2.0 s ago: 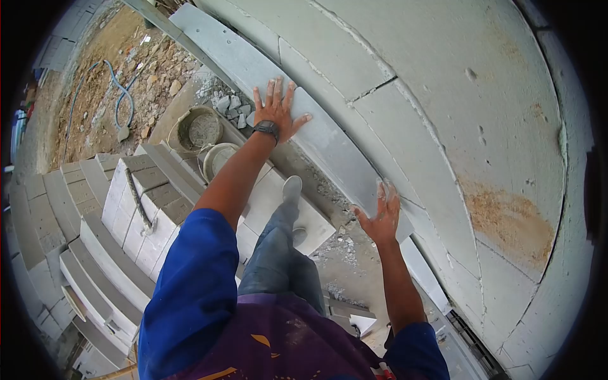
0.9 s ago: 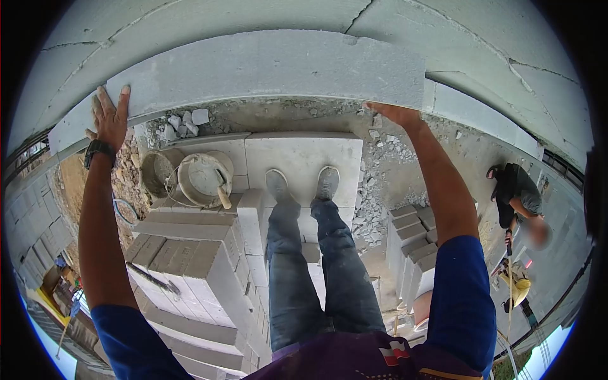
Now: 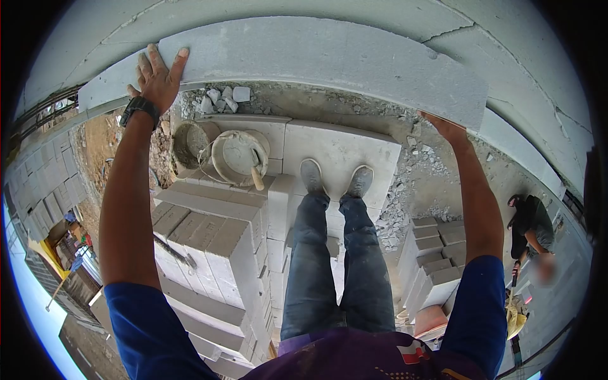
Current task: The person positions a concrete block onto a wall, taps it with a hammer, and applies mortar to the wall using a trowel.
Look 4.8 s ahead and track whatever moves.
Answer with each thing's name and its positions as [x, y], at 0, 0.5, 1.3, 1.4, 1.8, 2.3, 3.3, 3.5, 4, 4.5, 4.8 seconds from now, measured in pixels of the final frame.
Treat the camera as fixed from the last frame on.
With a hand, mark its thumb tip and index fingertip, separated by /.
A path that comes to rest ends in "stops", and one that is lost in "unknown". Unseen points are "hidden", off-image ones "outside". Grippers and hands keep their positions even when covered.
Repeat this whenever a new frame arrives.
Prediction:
long gray concrete block: [333, 54] [330, 56] [331, 55] [332, 57] [327, 52] [332, 56] [330, 55] [330, 56] [335, 54] [308, 52] [285, 49]
right hand: [424, 111]/[421, 101] [422, 114]/[422, 98] [419, 113]/[424, 94] [421, 110]/[425, 95] [420, 112]/[425, 93] [441, 112]/[440, 99] [469, 86]/[457, 74] [481, 89]/[469, 80] [486, 97]/[474, 80] [436, 143]/[432, 143] [346, 116]/[355, 103]

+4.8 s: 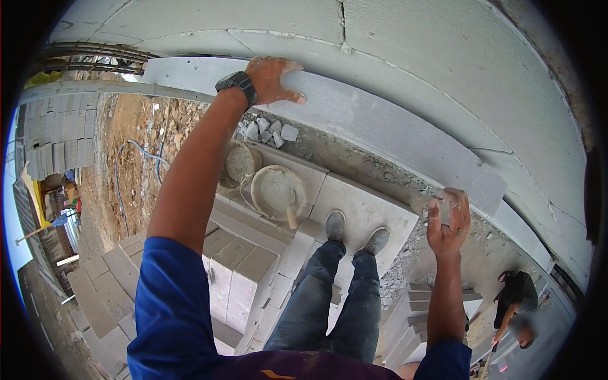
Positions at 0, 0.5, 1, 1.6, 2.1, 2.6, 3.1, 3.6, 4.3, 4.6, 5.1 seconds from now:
long gray concrete block: [391, 131] [403, 135] [422, 144] [425, 150] [413, 142] [407, 141] stops
left hand: [300, 102]/[298, 66] [321, 89]/[306, 70] [325, 81]/[309, 71] [325, 84]/[309, 73] [327, 85]/[310, 73] [328, 86]/[307, 73] stops
right hand: [434, 200]/[441, 195] [384, 120]/[397, 101] [385, 120]/[397, 104] [386, 122]/[397, 106] [433, 216]/[436, 220] [447, 198]/[458, 182] [451, 200]/[462, 188] stops

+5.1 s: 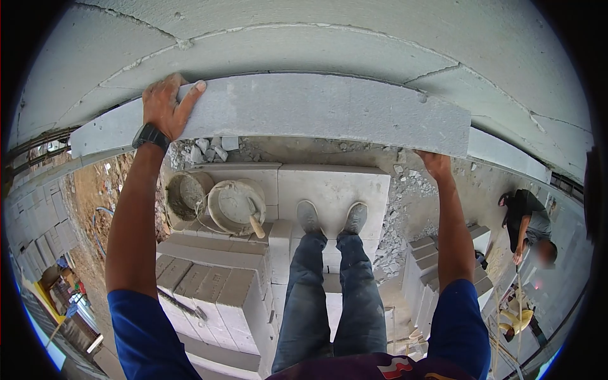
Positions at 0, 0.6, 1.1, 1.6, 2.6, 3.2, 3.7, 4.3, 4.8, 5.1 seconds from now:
long gray concrete block: [323, 105] [324, 106] [327, 110] [331, 105] [336, 109] [329, 113] [336, 111] [328, 110] [320, 104] [319, 98]
right hand: [416, 147]/[422, 133] [411, 152]/[421, 132] [418, 151]/[426, 134] [487, 132]/[484, 126] [462, 122]/[451, 111] [456, 135]/[450, 127] [425, 163]/[420, 162] [353, 197]/[352, 192] [238, 255]/[239, 248] [215, 310]/[221, 295]

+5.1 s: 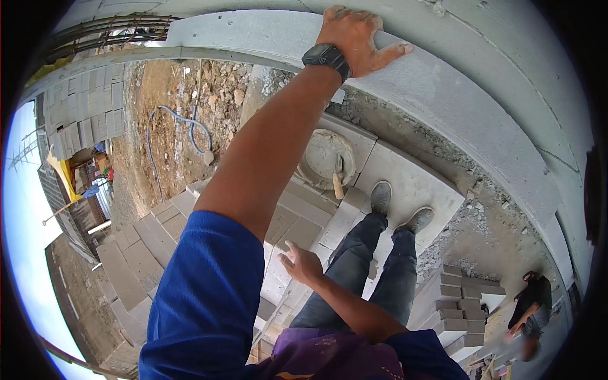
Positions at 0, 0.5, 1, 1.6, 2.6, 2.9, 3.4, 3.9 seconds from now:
long gray concrete block: [480, 119] [467, 112] [467, 112] [467, 112] [484, 130] stops
claw hammer: [257, 248] [257, 248] [234, 236] [395, 258] [517, 210] [445, 135] [461, 137] [450, 145]
left hand: [403, 54]/[375, 22] [236, 178]/[218, 166] [246, 248]/[245, 250] [363, 263]/[360, 257] [410, 41]/[392, 38] [410, 42]/[395, 41] [411, 40]/[395, 39] [412, 52]/[388, 41]
right hand: [280, 256]/[289, 242] [419, 246]/[421, 245] [342, 237]/[347, 222] [371, 270]/[374, 252] [490, 231]/[514, 223] [452, 164]/[457, 141] [461, 167]/[468, 151] [450, 173]/[459, 157]

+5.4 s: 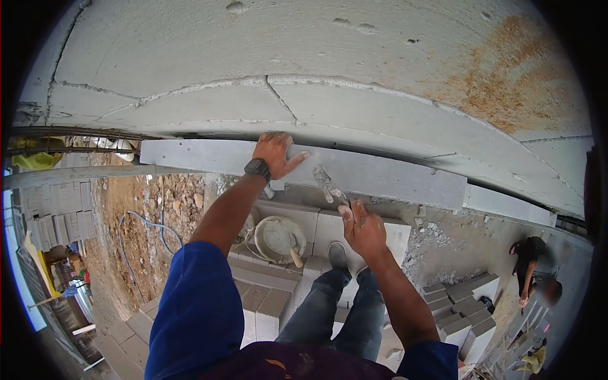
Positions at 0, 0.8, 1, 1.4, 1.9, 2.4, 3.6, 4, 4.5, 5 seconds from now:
claw hammer: [340, 198] [405, 274] [436, 274] [461, 230] [465, 227] [473, 229] [390, 251] [343, 187] [334, 188] [368, 252]
right hand: [349, 215]/[351, 203] [401, 283]/[404, 285] [430, 278]/[428, 285] [453, 228]/[455, 232] [459, 221]/[459, 223] [466, 222]/[466, 222] [390, 261]/[397, 251] [356, 208]/[356, 187] [342, 204]/[341, 184] [367, 267]/[372, 256]

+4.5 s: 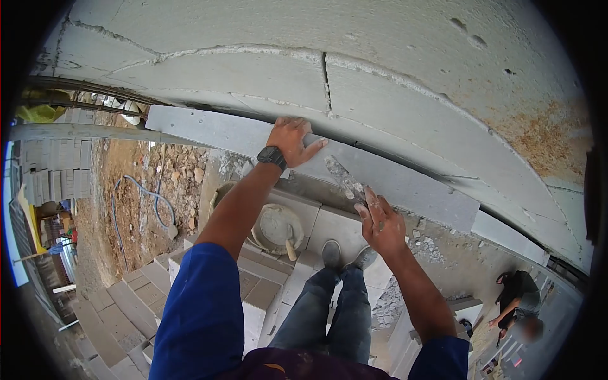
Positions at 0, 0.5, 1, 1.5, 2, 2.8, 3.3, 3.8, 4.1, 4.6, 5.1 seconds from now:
long gray concrete block: [394, 183] [394, 182] [393, 182] [365, 180] [402, 186] [401, 185] [395, 181] [429, 197] [430, 195] [438, 201] [429, 199]
claw hammer: [354, 190] [373, 260] [395, 273] [393, 221] [345, 189] [368, 205] [387, 284] [435, 297] [481, 275] [477, 252] [468, 247]
left hand: [321, 143]/[305, 133] [323, 143]/[307, 133] [332, 145]/[317, 131] [329, 139]/[311, 132] [323, 134]/[310, 133] [330, 136]/[316, 136] [327, 136]/[313, 131] [428, 182]/[417, 171] [425, 181]/[413, 171] [436, 185]/[421, 177] [428, 183]/[416, 173]
right hand: [360, 209]/[363, 187] [369, 275]/[376, 265] [394, 287]/[398, 277] [386, 241]/[398, 221] [349, 208]/[352, 185] [364, 225]/[372, 202] [384, 289]/[390, 284] [435, 302]/[432, 301] [483, 275]/[476, 277] [478, 254]/[472, 252] [471, 252]/[464, 252]

